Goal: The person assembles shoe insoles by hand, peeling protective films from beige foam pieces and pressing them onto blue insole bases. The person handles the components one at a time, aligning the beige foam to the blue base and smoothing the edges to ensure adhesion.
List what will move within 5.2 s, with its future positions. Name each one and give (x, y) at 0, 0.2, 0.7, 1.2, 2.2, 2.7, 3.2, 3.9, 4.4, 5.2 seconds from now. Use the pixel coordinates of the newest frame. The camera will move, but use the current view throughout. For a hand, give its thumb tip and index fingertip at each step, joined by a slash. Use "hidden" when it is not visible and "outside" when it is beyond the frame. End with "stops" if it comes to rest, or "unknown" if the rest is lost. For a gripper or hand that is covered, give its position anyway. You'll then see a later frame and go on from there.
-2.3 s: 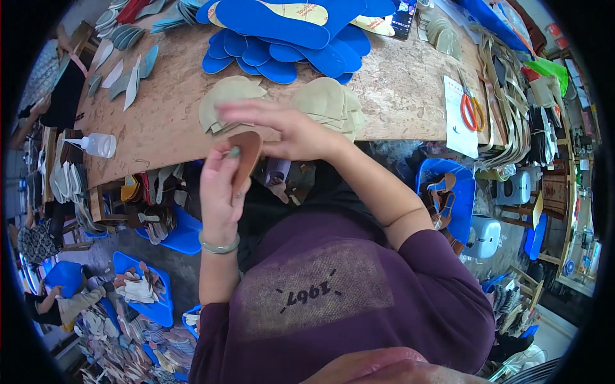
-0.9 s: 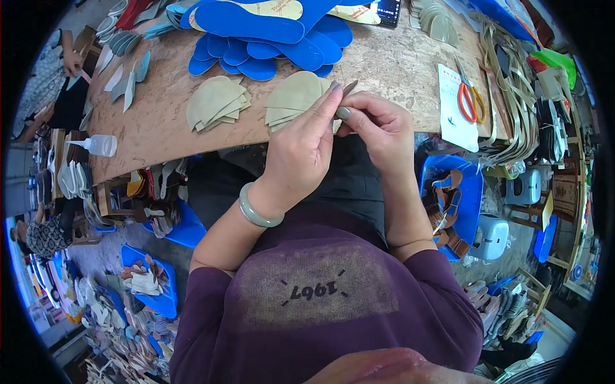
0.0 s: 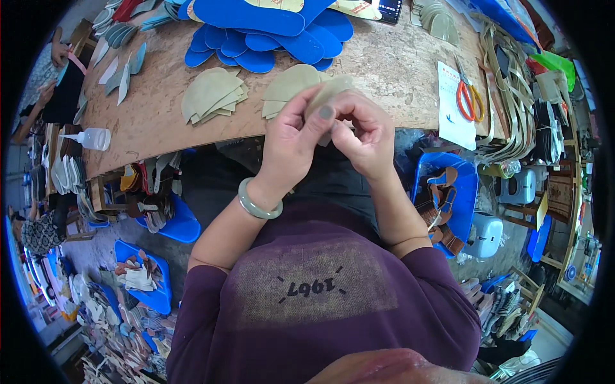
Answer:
beige half-round foam piece: (329, 96) (319, 100) (314, 119) (272, 88) (207, 130) (225, 111) (201, 89) (195, 85) (195, 109) (197, 106)
clear protective film: (336, 108) (328, 103) (326, 124) (393, 167) hidden hidden hidden hidden hidden hidden
blue insole with printed yellow back: hidden hidden hidden hidden hidden hidden (263, 71) (281, 65) (239, 101) (242, 104)
left hand: (316, 95)/(331, 97) (304, 90)/(326, 96) (289, 90)/(307, 81) (251, 66)/(260, 59) (199, 118)/(225, 104) (235, 107)/(247, 95) (210, 99)/(193, 94) (202, 98)/(198, 85) (193, 84)/(219, 60) (194, 80)/(224, 57)
right hand: (335, 121)/(333, 119) (332, 123)/(328, 120) (335, 133)/(342, 149) (396, 158)/(399, 161) (267, 30)/(264, 11) (277, 26)/(266, 8) (311, 86)/(301, 66) (295, 106)/(311, 63) (279, 140)/(282, 98) (277, 142)/(282, 100)

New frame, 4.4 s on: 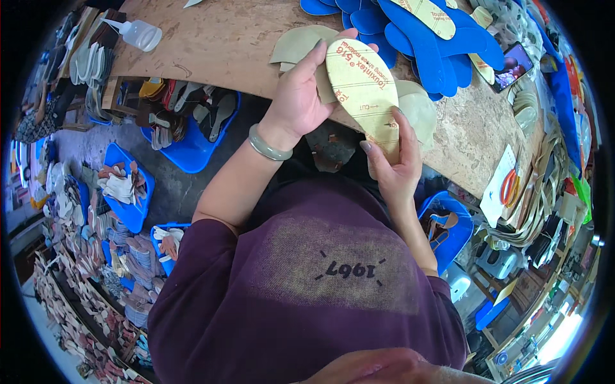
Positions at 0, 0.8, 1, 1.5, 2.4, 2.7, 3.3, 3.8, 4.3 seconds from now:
beige half-round foam piece: (325, 79) (326, 78) (329, 78) (399, 44) hidden hidden hidden hidden (471, 112)
blue insole with printed yellow back: (369, 98) (366, 102) (368, 101) (388, 117) (483, 134) (477, 122) (473, 122) (478, 140) (478, 140)
beige foam piece with brown back: hidden hidden (450, 141) (461, 164) (444, 146) (444, 146) (446, 146) (469, 160) (456, 162)
left hand: (319, 40)/(356, 33) (324, 38)/(364, 34) (327, 39)/(366, 36) (385, 71)/(404, 68) (481, 116)/(490, 117) (471, 102)/(475, 101) (481, 82)/(480, 86) (491, 104)/(491, 103) (426, 140)/(453, 134)
right hand: (368, 145)/(396, 112) (365, 146)/(394, 113) (367, 146)/(396, 117) (432, 172)/(468, 157) (450, 172)/(449, 167) (449, 166)/(457, 163) (448, 159)/(452, 155) (471, 172)/(474, 169) (473, 166)/(473, 163)

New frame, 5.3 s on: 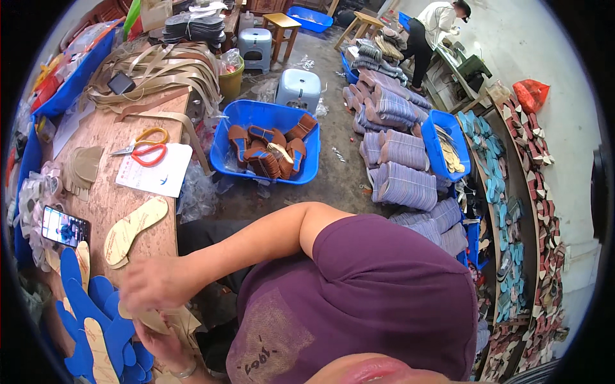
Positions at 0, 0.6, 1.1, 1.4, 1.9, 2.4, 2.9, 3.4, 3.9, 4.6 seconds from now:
beige foam piece with brown back: (146, 315) (148, 312) (142, 308) (141, 306) (139, 307) (134, 292) (130, 312) (165, 378) (142, 370) (121, 352)
left hand: (137, 321)/(138, 302) (136, 313)/(140, 294) (139, 314)/(139, 298) (140, 313)/(140, 298) (140, 313)/(139, 300) (148, 312)/(145, 300) (139, 332)/(141, 320) outside/(152, 379) outside/(135, 372) (120, 365)/(114, 354)
right hand: (150, 313)/(138, 312) (148, 297)/(142, 293) (147, 296)/(142, 290) (149, 299)/(140, 292) (151, 300)/(139, 293) (144, 278)/(145, 278) (134, 292)/(146, 290) (109, 349)/(86, 355) (105, 342)/(90, 352) (97, 339)/(94, 354)

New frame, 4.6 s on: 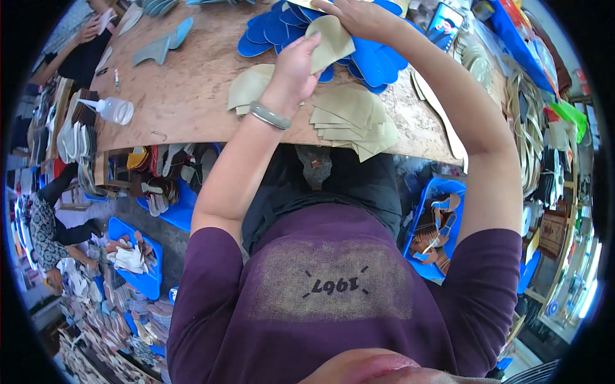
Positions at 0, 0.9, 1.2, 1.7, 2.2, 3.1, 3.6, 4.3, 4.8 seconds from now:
blue insole with printed yellow back: (440, 113) (440, 113) (440, 113) (440, 113) (440, 113) (440, 113) (440, 113) (437, 105) (498, 111)
beige foam piece with brown back: (330, 42) (320, 62) (348, 68) (350, 99) (349, 103) (362, 100) (391, 103) (399, 99) (418, 63)
blue insole with printed yellow back: hidden (433, 24) (413, 90) (386, 124) (384, 126) (399, 122) (418, 124) (426, 118) (440, 120)
left hand: (317, 32)/(326, 31) (291, 47)/(318, 42) (316, 51)/(351, 49) (348, 65)/(381, 69) (345, 67)/(380, 70) (363, 77)/(376, 73) (342, 95)/(351, 84) (389, 140)/(392, 131) (426, 127)/(427, 129)
right hand: (338, 17)/(318, 1) (455, 30)/(432, 9) (396, 122)/(402, 92) (389, 170)/(378, 149) (388, 168)/(376, 147) (402, 154)/(405, 125) (428, 144)/(430, 123) (445, 122)/(460, 108) (487, 133)/(489, 126)

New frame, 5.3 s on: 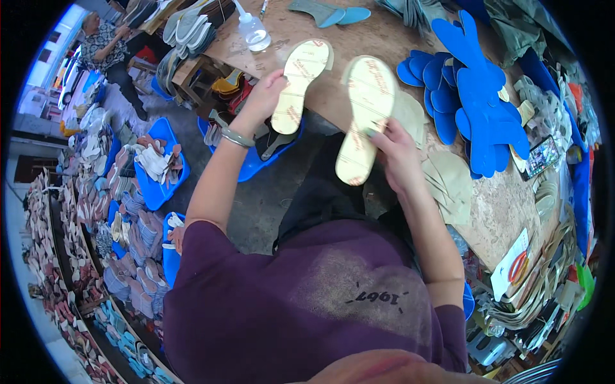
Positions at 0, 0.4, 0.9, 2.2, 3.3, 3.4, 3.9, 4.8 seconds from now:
beige half-round foam piece: (346, 77) (363, 80) stops
blue insole with printed yellow back: (366, 117) (336, 97) stops
beige foam piece with brown back: (329, 56) (313, 56) stops
blue insole with printed yellow back: (297, 84) (283, 72) stops
blue insole with printed yellow back: hidden hidden hidden hidden (502, 144) (503, 147) (492, 185) (498, 205)
beige half-round foam piece: (450, 176) (450, 176) (450, 176) (450, 176) (450, 176) (450, 176) (457, 178) (462, 144)
left hand: (286, 79)/(293, 75) (270, 77)/(265, 64) (359, 118)/(376, 131) (352, 103)/(390, 131) (427, 158)/(431, 146) (445, 160)/(445, 145) (450, 164)/(452, 157) (446, 137)/(452, 133)
right hand: (372, 133)/(370, 116) (348, 118)/(353, 100) (395, 123)/(396, 112) (401, 117)/(403, 111) (508, 150)/(514, 133) (509, 155)/(512, 140) (488, 208)/(495, 195) (491, 228)/(499, 217)

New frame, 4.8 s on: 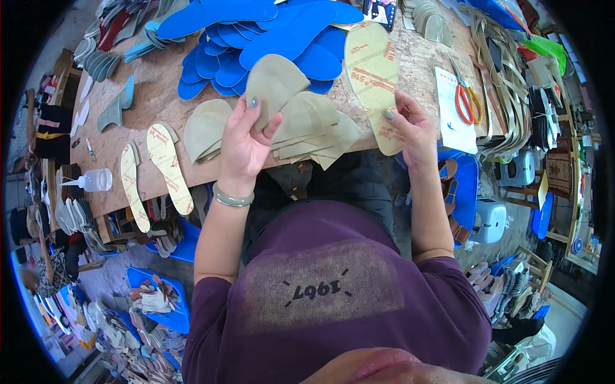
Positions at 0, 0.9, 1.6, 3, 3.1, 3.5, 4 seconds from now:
blue insole with printed yellow back: (376, 86) (362, 134) (348, 120) (308, 156) stops
beige half-round foam piece: (274, 86) (340, 146) (315, 136) (265, 147) (266, 149) stops
left hand: (249, 103)/(259, 89) (314, 142)/(334, 131) (285, 136)/(312, 128) (255, 116)/(285, 93) (256, 117)/(285, 94) (257, 118)/(286, 97) (254, 120)/(287, 101)
right hand: (389, 114)/(389, 94) (381, 170)/(373, 161) (424, 149)/(429, 145) (317, 181)/(311, 167) stops

